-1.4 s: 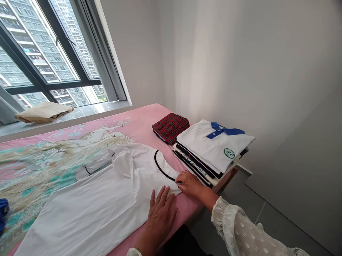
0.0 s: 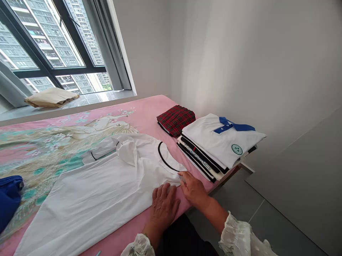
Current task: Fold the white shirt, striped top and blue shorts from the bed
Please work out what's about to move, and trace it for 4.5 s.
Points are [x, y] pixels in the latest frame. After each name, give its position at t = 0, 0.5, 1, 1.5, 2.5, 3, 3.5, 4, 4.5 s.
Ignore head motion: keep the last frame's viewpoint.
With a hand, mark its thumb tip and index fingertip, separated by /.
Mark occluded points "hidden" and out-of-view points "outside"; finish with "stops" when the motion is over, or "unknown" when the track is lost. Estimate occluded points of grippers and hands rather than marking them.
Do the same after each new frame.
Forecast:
white long-sleeved shirt with black trim: [113, 186] [114, 187] [112, 189] [114, 188] [123, 190] [116, 193] [114, 190] [125, 178] [112, 193]
left hand: [177, 199]/[176, 189] [176, 199]/[175, 193] [176, 200]/[175, 196] [177, 200]/[176, 193] outside outside/[38, 255] [118, 173]/[116, 176] [126, 146]/[125, 147] [52, 204]/[49, 198]
right hand: [183, 181]/[179, 176] [181, 183]/[180, 180] [181, 171]/[177, 168] [183, 178]/[181, 167] [179, 181]/[179, 176] [154, 209]/[155, 189] [148, 218]/[138, 204] [148, 215]/[139, 200] [148, 220]/[139, 206]

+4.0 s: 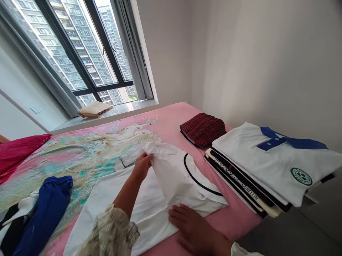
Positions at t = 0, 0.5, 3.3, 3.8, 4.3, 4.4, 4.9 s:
white long-sleeved shirt with black trim: [152, 191] [141, 206] hidden [122, 226] [133, 211] [141, 207] [139, 206]
left hand: [153, 155]/[152, 156] [92, 210]/[90, 204] unknown
right hand: [179, 241]/[168, 219] [178, 245]/[167, 225] [174, 251]/[166, 225] [174, 254]/[165, 224] [163, 242]/[162, 217] [164, 242]/[164, 223] [162, 242]/[163, 224]

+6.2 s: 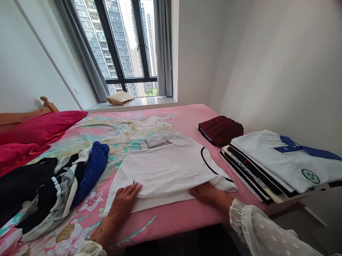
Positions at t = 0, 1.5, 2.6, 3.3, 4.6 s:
white long-sleeved shirt with black trim: [163, 172] [170, 169] [165, 170] [163, 172] [167, 169]
left hand: [127, 196]/[140, 186] [174, 187]/[180, 174] [166, 187]/[170, 177] [150, 195]/[144, 182] [173, 185]/[169, 174]
right hand: [191, 191]/[185, 181] [225, 196]/[216, 196] [177, 183]/[172, 175] [180, 186]/[179, 173] [230, 183]/[221, 175]

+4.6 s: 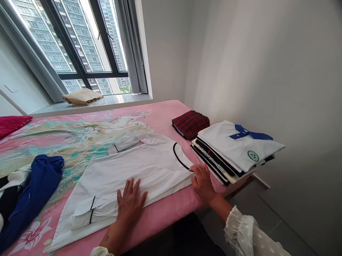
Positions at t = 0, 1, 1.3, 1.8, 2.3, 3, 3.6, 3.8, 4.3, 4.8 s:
white long-sleeved shirt with black trim: [134, 176] [135, 177] [131, 180] [135, 181] [131, 181] [134, 173] [131, 180] [133, 180] [133, 196] [132, 192]
left hand: [142, 192]/[139, 180] [159, 177]/[160, 168] [158, 185]/[161, 176] [117, 207]/[110, 196] unknown
right hand: [196, 178]/[189, 172] [179, 189]/[188, 174] [179, 187]/[176, 176] [165, 190]/[163, 177] [156, 186]/[155, 173] [174, 189]/[172, 174] [187, 185]/[178, 184] [188, 183]/[180, 182] [201, 199]/[187, 195] [150, 209]/[143, 202]

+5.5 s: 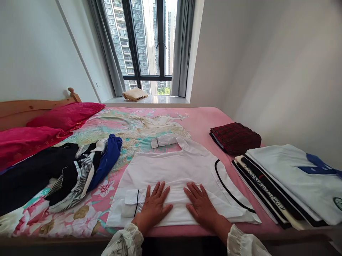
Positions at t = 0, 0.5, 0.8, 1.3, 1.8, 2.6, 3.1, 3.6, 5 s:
white long-sleeved shirt with black trim: [174, 181] [171, 182] [171, 179] [165, 181] [173, 175] [170, 192] [169, 194] [174, 193] [176, 195]
left hand: [171, 204]/[170, 187] [158, 167]/[163, 166] [146, 159]/[146, 153] [146, 161]/[144, 154] [142, 156]/[145, 152] [128, 178]/[132, 180] [125, 184]/[131, 183] [132, 180]/[131, 182] [170, 174]/[164, 166]
right hand: [189, 205]/[184, 189] [177, 174]/[172, 171] [180, 157]/[179, 154] [169, 141]/[168, 134] [184, 127]/[185, 128] [220, 175]/[220, 170] [219, 192]/[220, 186] [228, 212]/[227, 207] unknown

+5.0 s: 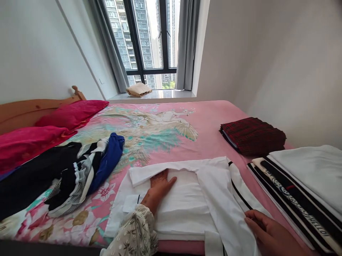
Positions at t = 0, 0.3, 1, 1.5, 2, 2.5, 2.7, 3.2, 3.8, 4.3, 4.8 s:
white long-sleeved shirt with black trim: [182, 201] [182, 200] [173, 200] [176, 202] [175, 206] [172, 205] [174, 203] [173, 202] [175, 203] [177, 206] [176, 206]
left hand: [175, 177]/[168, 168] [147, 182]/[141, 174] [122, 181]/[125, 173] [136, 182]/[138, 174] [115, 205]/[120, 200] [131, 182]/[137, 181] [130, 183]/[135, 180] [140, 182]/[143, 173] [119, 213]/[124, 207] [119, 215]/[123, 213] [122, 215]/[122, 214]

